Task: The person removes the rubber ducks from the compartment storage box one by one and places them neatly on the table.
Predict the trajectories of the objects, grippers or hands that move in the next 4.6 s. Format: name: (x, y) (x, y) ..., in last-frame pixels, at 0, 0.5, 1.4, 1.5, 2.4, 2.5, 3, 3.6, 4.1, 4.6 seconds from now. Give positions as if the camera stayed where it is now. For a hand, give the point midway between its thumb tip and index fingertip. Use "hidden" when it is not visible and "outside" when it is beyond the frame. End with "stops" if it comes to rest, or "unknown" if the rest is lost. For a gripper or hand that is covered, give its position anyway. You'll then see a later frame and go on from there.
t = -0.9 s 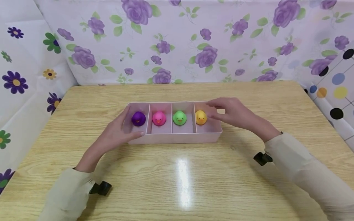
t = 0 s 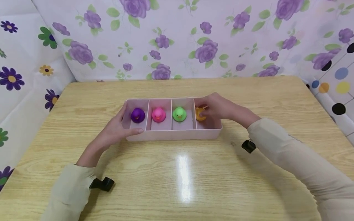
yellow rubber duck: (201, 114) (201, 114) (200, 113) (200, 113) (202, 109) (203, 108) (209, 102) (219, 96) (224, 96) (223, 106)
right hand: (195, 112) (196, 116) (194, 113) (195, 113) (198, 107) (199, 106) (205, 100) (216, 94) (221, 95) (219, 103)

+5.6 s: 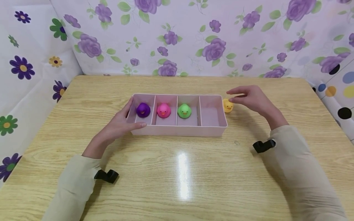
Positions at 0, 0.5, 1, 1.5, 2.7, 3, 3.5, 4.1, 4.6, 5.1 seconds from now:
green rubber duck: (184, 110) (184, 110) (184, 110) (184, 110) (184, 112) (184, 112) (184, 113) (185, 110) (188, 108) (196, 105)
right hand: (225, 97) (218, 97) (201, 102) (189, 105) (180, 113) (182, 113) (183, 113) (180, 110) (184, 106) (192, 103)

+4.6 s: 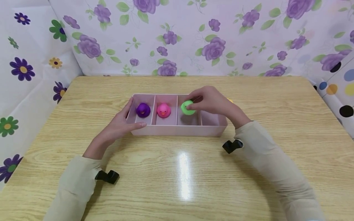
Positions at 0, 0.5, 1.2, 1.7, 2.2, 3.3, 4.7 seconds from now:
green rubber duck: (188, 107) (195, 105) (213, 97) (224, 95) (230, 96) (241, 102) (241, 106)
right hand: (183, 106) (192, 103) (209, 95) (220, 93) (226, 93) (237, 99) (237, 96)

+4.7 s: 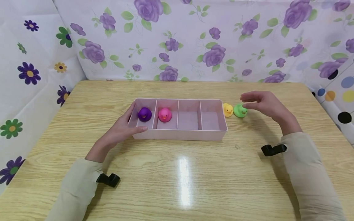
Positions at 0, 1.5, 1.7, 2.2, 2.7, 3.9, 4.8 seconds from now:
right hand: (237, 101) (189, 97) (182, 98) (170, 100) (161, 107) (162, 116) (161, 113)

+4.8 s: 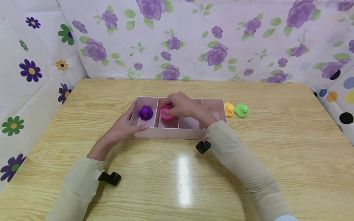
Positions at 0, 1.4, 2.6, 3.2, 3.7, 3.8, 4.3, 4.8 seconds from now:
pink rubber duck: (167, 112) (184, 106) (207, 104) (219, 103) (230, 101) (232, 101) (240, 102) (248, 102)
right hand: (163, 112) (181, 106) (205, 102) (217, 102) (227, 100) (230, 100) (237, 100) (245, 100)

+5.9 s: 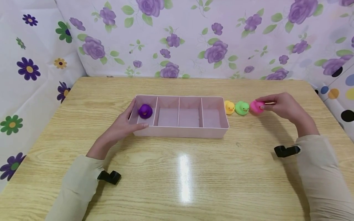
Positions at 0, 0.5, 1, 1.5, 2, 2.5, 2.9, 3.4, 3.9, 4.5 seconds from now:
right hand: (254, 104) (253, 107) (254, 101) (245, 100) (231, 101) (219, 102) (206, 103) (192, 101) (179, 101) (165, 100)

